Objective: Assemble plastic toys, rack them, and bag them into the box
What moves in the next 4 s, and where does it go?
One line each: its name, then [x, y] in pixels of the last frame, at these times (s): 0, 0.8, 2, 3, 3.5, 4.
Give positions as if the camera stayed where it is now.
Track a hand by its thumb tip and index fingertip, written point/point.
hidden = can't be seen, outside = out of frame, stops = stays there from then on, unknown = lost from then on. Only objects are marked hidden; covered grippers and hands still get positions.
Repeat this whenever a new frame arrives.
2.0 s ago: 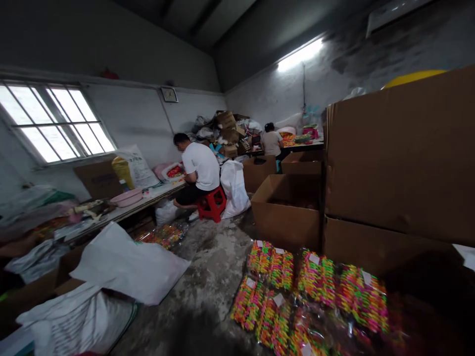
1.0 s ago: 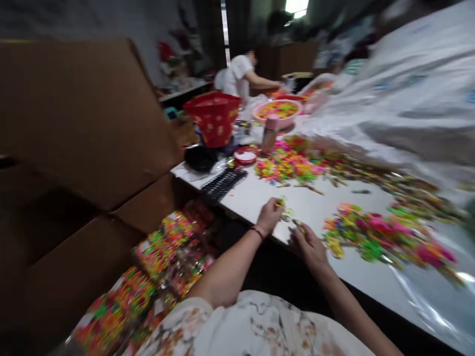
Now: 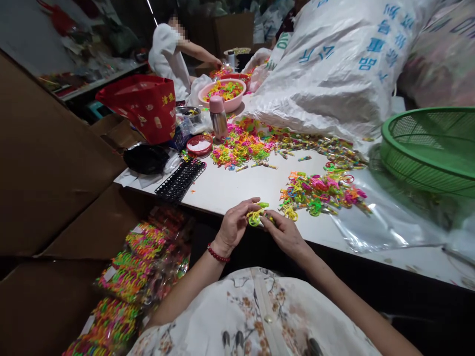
toy bicycle with blue and green wheels: hidden hidden hidden [229, 183] [245, 193] [249, 204]
left hand: [251, 210]/[257, 208] [260, 205]/[257, 215] [236, 171]/[236, 170] [231, 178]/[225, 179] [247, 198]/[243, 193] [251, 195]/[249, 200]
right hand: [261, 218]/[258, 220] [266, 223]/[261, 222] [274, 206]/[268, 201] [257, 188]/[259, 191] [253, 189]/[257, 196] [255, 196]/[257, 201]

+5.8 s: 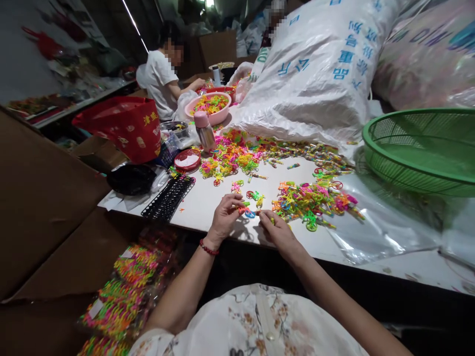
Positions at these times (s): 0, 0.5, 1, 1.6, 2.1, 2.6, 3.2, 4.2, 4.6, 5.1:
toy bicycle with blue and green wheels: [247, 210] [248, 220] [247, 225] [250, 226] hidden hidden hidden hidden hidden hidden
pink toy bicycle with green wheel: [222, 207] [222, 207] [222, 207] [222, 207] [223, 202] [226, 205] [234, 214] [194, 199] stops
pink and yellow toy bicycle: [237, 186] [237, 186] [237, 186] [237, 186] [237, 186] [237, 186] [237, 186] [236, 185] [236, 196] [246, 223]
left hand: [245, 210]/[245, 208] [250, 216]/[245, 208] [245, 213]/[244, 223] [248, 213]/[243, 227] [230, 200]/[223, 200] [229, 207]/[228, 202] [238, 212]/[236, 206] [238, 183]/[232, 185] [239, 188]/[236, 194] [246, 204]/[246, 213]
right hand: [259, 213]/[255, 217] [254, 221]/[249, 220] [254, 222]/[251, 228] [254, 231]/[248, 230] [305, 199]/[306, 190] [264, 218]/[263, 224] [254, 221]/[253, 226] [246, 230]/[248, 239] [262, 221]/[262, 223] [261, 216]/[258, 218]

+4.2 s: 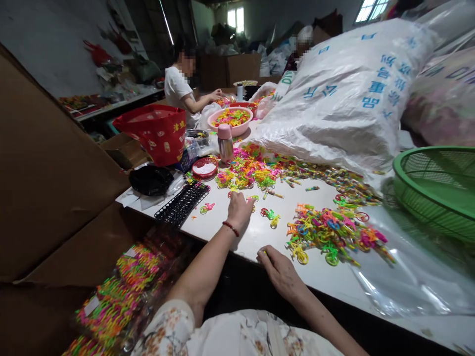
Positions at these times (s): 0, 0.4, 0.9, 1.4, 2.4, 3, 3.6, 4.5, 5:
pink and yellow toy bicycle: [253, 202] [252, 214] [264, 244] [268, 244] [334, 215] hidden hidden hidden hidden
green toy bicycle with red and yellow wheels: [270, 217] [270, 217] [270, 217] [270, 217] [273, 220] [255, 229] [249, 222] [264, 234] [265, 237]
small metal clip with yellowish plastic stem: [275, 194] [275, 194] [275, 194] [275, 194] [275, 194] [269, 192] [265, 226] [273, 237] [272, 245]
left hand: [253, 199]/[246, 199] [255, 204]/[250, 210] [263, 223]/[261, 233] [266, 228]/[264, 238] [271, 215]/[276, 207] [252, 229]/[251, 224] [250, 219]/[245, 226] [262, 228]/[259, 239] [265, 226]/[263, 240]
right hand: [259, 251]/[260, 262] [279, 245]/[278, 247] [279, 240]/[274, 241] [282, 242]/[279, 250] [329, 209]/[329, 203] [266, 197]/[263, 195] [265, 225]/[262, 230] [272, 242]/[267, 240] [272, 249]/[266, 248]

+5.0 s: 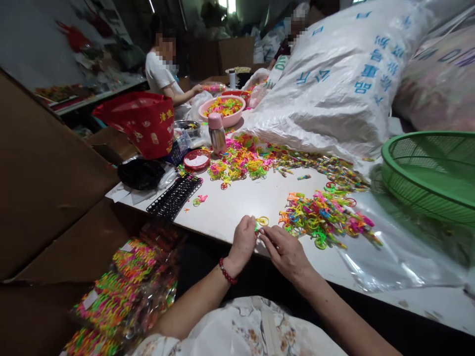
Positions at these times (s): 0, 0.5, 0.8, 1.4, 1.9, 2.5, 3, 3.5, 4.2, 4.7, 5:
green toy bicycle with red and yellow wheels: [259, 225] [307, 179] stops
yellow toy bicycle with red and green wheels: hidden [220, 178] [232, 192] [243, 216] [233, 221] [219, 219] [215, 220] [209, 223] [202, 225] [211, 225] [212, 225]
left hand: [257, 215]/[255, 228] [231, 184]/[228, 184] [234, 193]/[233, 197] [244, 222]/[242, 216] [236, 232]/[237, 215] [219, 212]/[220, 217] [214, 214]/[216, 214] [207, 220]/[211, 216] [201, 221]/[205, 217] [211, 219]/[213, 216] [212, 219]/[215, 216]
right hand: [263, 235]/[257, 235] [314, 208]/[311, 192] [269, 227]/[268, 221] [257, 221]/[253, 219] [235, 221]/[236, 219] [219, 217]/[223, 219] [217, 219]/[219, 222] [210, 222]/[213, 226] [203, 226]/[205, 229] [212, 225]/[213, 232] [215, 226]/[215, 231]

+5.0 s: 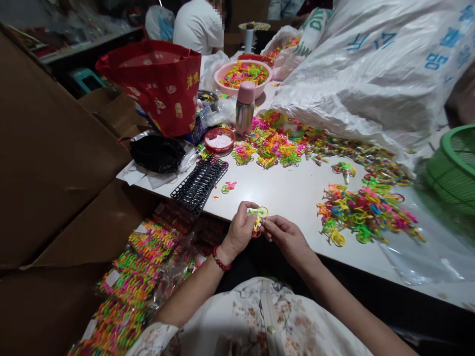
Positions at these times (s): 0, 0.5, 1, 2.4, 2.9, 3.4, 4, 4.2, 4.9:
yellow toy bicycle with red and green wheels: [259, 220] [257, 218] [309, 198] [323, 180] stops
yellow toy bicycle with magenta wheel: hidden hidden hidden [274, 191] [286, 218] [286, 211] [288, 214] [288, 215] [297, 233]
orange toy bicycle: hidden hidden hidden [295, 192] [310, 216] [312, 232] [316, 232] stops
small metal clip with blue plastic stem: hidden hidden hidden hidden [313, 215] [317, 240] [317, 243] [313, 245] [312, 245]
left hand: [257, 213]/[258, 209] [253, 217]/[255, 212] [279, 188]/[277, 188] [271, 195]/[270, 188] [290, 209]/[286, 207] [287, 206]/[281, 205] [294, 209]/[281, 207] [298, 212]/[280, 204] [308, 226]/[294, 223]
right hand: [265, 222]/[261, 226] [260, 230]/[258, 229] [311, 201]/[308, 199] [280, 192]/[278, 192] [299, 218]/[293, 216] [309, 234]/[300, 225] [309, 232]/[305, 227] stops

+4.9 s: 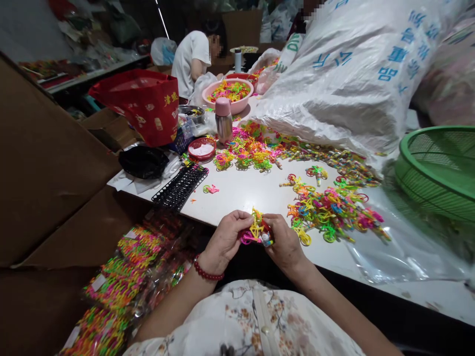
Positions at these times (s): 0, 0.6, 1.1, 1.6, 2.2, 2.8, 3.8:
yellow toy bicycle with magenta wheel: [253, 228] [250, 227] [256, 218] [237, 215] [243, 211] [241, 215] [252, 224]
orange toy bicycle: [266, 228] [265, 229] [260, 203] [256, 183] stops
small metal clip with blue plastic stem: [267, 240] [265, 237] [263, 231] [260, 202] [252, 226] [265, 220] [267, 228]
left hand: [258, 220]/[252, 220] [254, 214]/[249, 220] [258, 220]/[257, 223] [235, 204]/[231, 208] [227, 202]/[241, 210] [242, 205]/[239, 211] [248, 210]/[248, 215]
right hand: [268, 232]/[261, 223] [268, 233]/[259, 223] [270, 230]/[260, 226] [249, 202]/[249, 195] [254, 222]/[245, 215] [258, 223]/[256, 219] [258, 228]/[256, 231]

